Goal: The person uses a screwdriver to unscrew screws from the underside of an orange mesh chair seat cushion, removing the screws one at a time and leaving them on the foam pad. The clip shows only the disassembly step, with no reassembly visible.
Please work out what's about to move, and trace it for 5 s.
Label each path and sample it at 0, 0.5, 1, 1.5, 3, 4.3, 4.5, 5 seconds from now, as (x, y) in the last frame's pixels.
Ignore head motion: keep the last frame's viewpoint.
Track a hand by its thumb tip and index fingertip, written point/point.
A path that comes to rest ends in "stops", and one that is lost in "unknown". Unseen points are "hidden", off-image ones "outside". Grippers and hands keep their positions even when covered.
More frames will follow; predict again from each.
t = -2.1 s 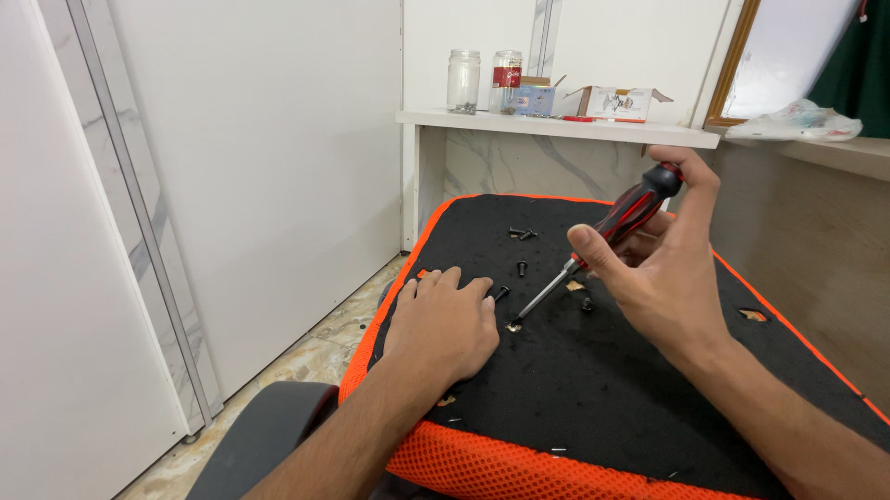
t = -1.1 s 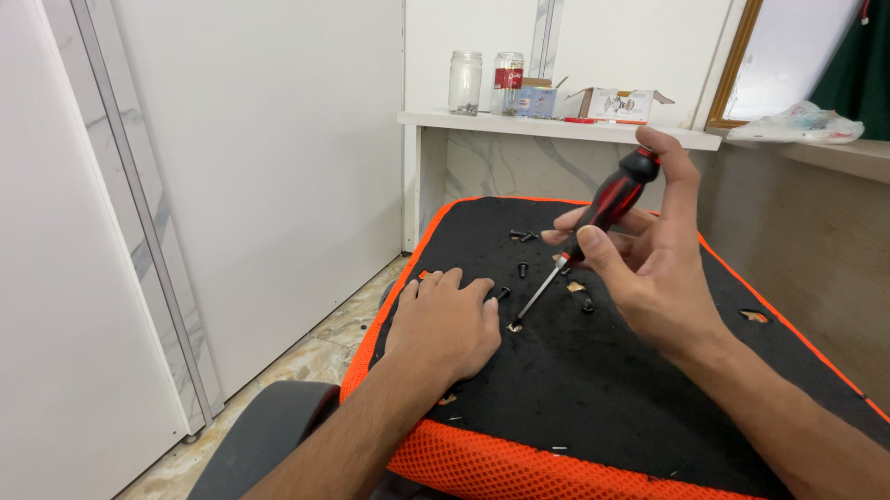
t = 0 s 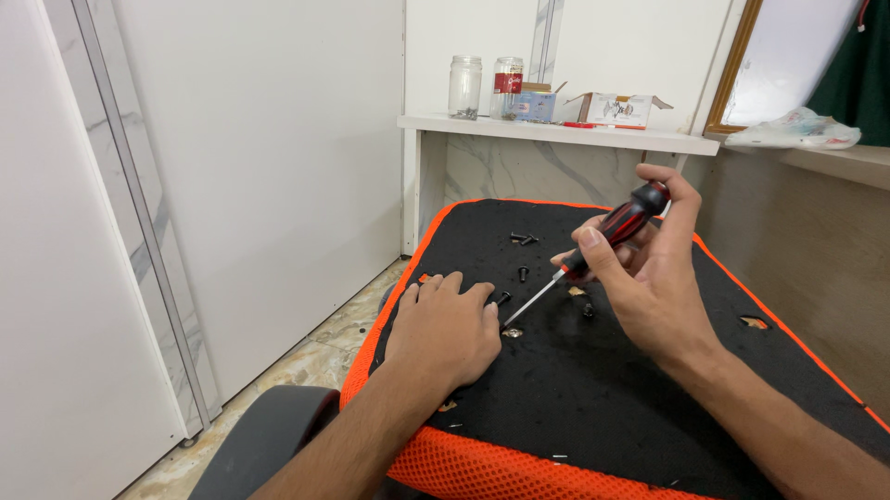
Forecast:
red and black screwdriver: (591, 250) (619, 239) (608, 238) (594, 232) (574, 228) (589, 232) stops
black screw: (503, 329) (529, 324) (520, 327) stops
left hand: (490, 310)/(484, 290) (506, 316)/(486, 289) (508, 318)/(486, 289) (503, 313)/(482, 284) (510, 346)/(515, 321) (503, 336)/(485, 294) (529, 359)/(486, 299) (531, 372)/(487, 304)
right hand: (589, 233)/(639, 171) (615, 230)/(684, 162) (600, 233)/(671, 158) (589, 230)/(651, 146) (574, 229)/(605, 125) (583, 231)/(645, 147) (588, 226)/(645, 136) (577, 232)/(632, 140)

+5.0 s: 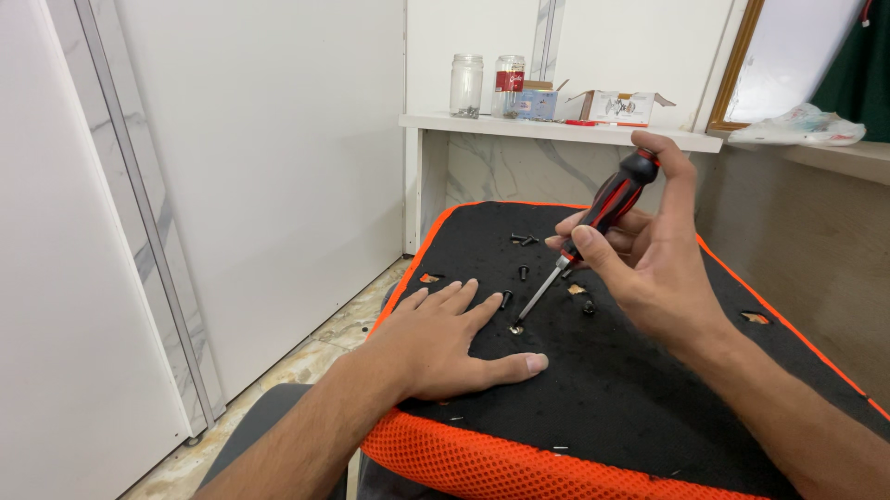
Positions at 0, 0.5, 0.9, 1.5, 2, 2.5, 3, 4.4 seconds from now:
red and black screwdriver: (590, 231) (600, 237) (592, 247) (605, 241) (608, 240) (611, 236) (600, 232) (589, 233)
right hand: (579, 230)/(633, 139) (592, 239)/(655, 163) (587, 250)/(649, 178) (605, 238)/(678, 158) (597, 240)/(677, 153) (596, 233)/(689, 144) (587, 237)/(664, 150) (599, 213)/(638, 149)

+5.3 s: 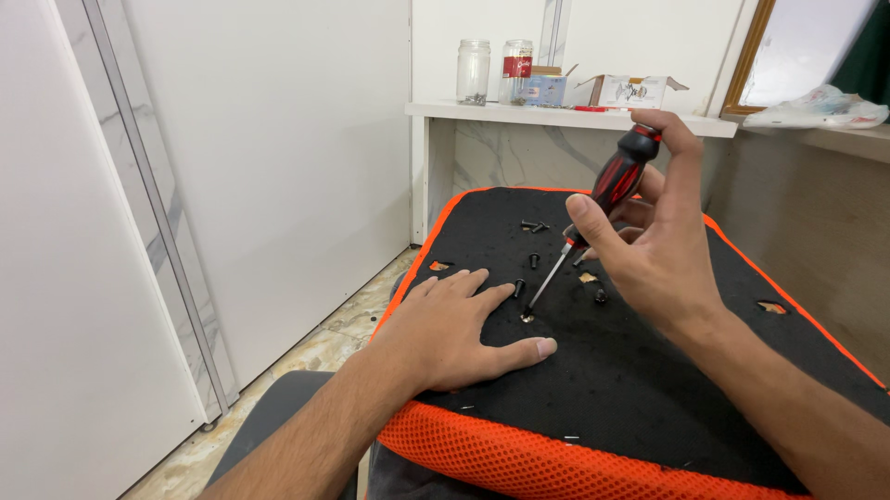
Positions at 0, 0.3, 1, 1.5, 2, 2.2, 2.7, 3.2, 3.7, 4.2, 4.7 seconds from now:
right hand: (582, 206)/(645, 121) (585, 206)/(642, 115) (591, 204)/(641, 124) (597, 193)/(642, 121) (585, 199)/(632, 107) (578, 213)/(639, 125) (595, 188)/(635, 110) (578, 205)/(631, 115) (582, 188)/(624, 114) (576, 196)/(612, 105) (581, 206)/(639, 130)

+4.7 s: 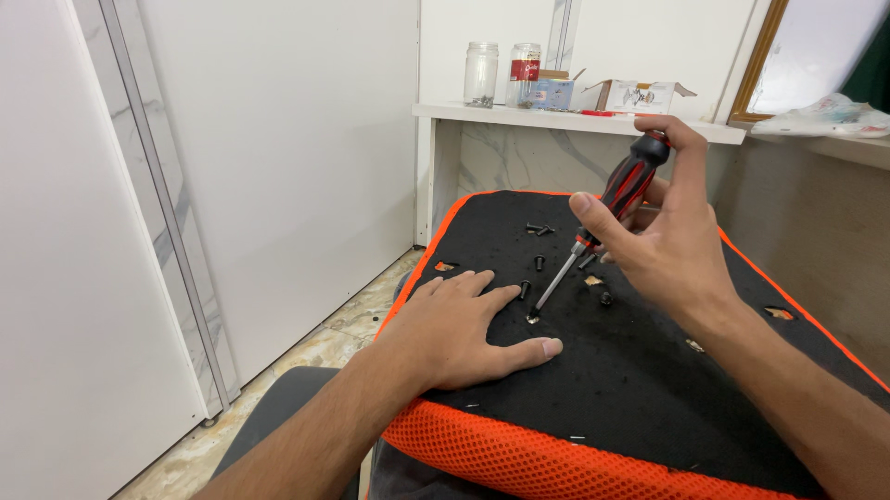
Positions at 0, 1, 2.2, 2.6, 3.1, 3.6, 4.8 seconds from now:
red and black screwdriver: (601, 219) (596, 223) (646, 239) (653, 240) (680, 235) (691, 237) (687, 243)
black screw: (587, 261) (587, 261) (587, 261) (587, 261) (587, 261) hidden (452, 230)
left hand: (549, 353)/(507, 292) (549, 354)/(505, 293) (548, 345)/(508, 294) (546, 343)/(508, 290) (555, 275)/(542, 251) (592, 258)/(578, 243) (456, 223)/(447, 230)
right hand: (590, 208)/(650, 133) (599, 207)/(640, 125) (675, 211)/(654, 227) (692, 218)/(675, 224) (730, 233)/(707, 230) (732, 239)/(705, 231) (726, 240)/(700, 238)

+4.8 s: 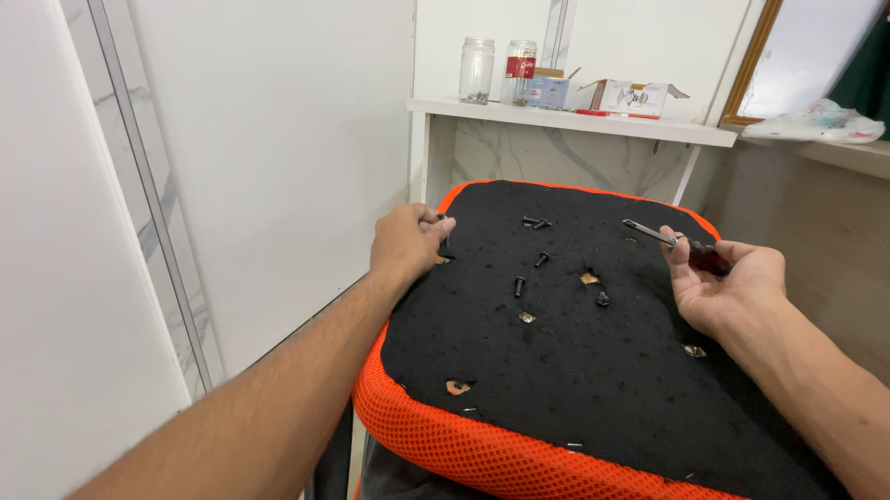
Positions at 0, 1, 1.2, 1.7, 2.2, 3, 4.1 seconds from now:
red and black screwdriver: (681, 247) (662, 243) (632, 220) (508, 161) (483, 153) (483, 145) (513, 161)
left hand: (450, 223)/(440, 229) (449, 248)/(443, 250) (449, 248)/(442, 248) (448, 255)/(456, 239) (455, 242)/(455, 240) (459, 246)/(458, 249) (455, 244)/(460, 253)
right hand: (720, 245)/(695, 242) (698, 233)/(683, 233) (658, 205)/(716, 174) (509, 147)/(545, 76) (482, 140)/(513, 68) (479, 124)/(515, 49) (519, 146)/(566, 82)

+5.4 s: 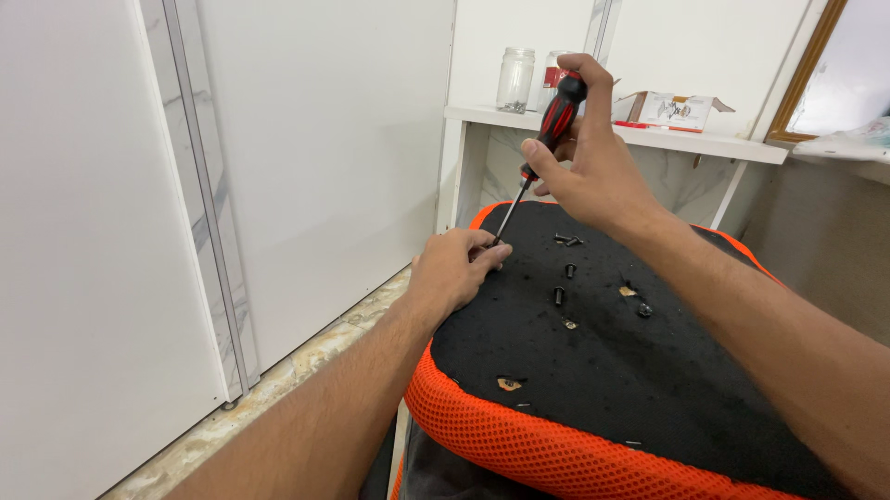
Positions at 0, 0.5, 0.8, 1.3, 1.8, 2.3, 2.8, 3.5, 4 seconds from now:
red and black screwdriver: (540, 157) (527, 156) (526, 160) (513, 166) (514, 163) (518, 163) (523, 161) (526, 164) (520, 158)
left hand: (504, 250)/(496, 264) (492, 256)/(490, 245) (498, 260)/(496, 252) (497, 259)/(495, 255) (497, 258)/(493, 253) (494, 251)/(483, 250) (494, 255)/(494, 253) (515, 276)/(471, 256) (534, 298)/(461, 270)
right hand: (535, 148)/(572, 61) (526, 157)/(546, 65) (523, 158)/(550, 68) (507, 162)/(532, 73) (498, 154)/(524, 66) (506, 151)/(537, 67) (520, 157)/(551, 71) (519, 155)/(558, 68) (505, 158)/(533, 63)

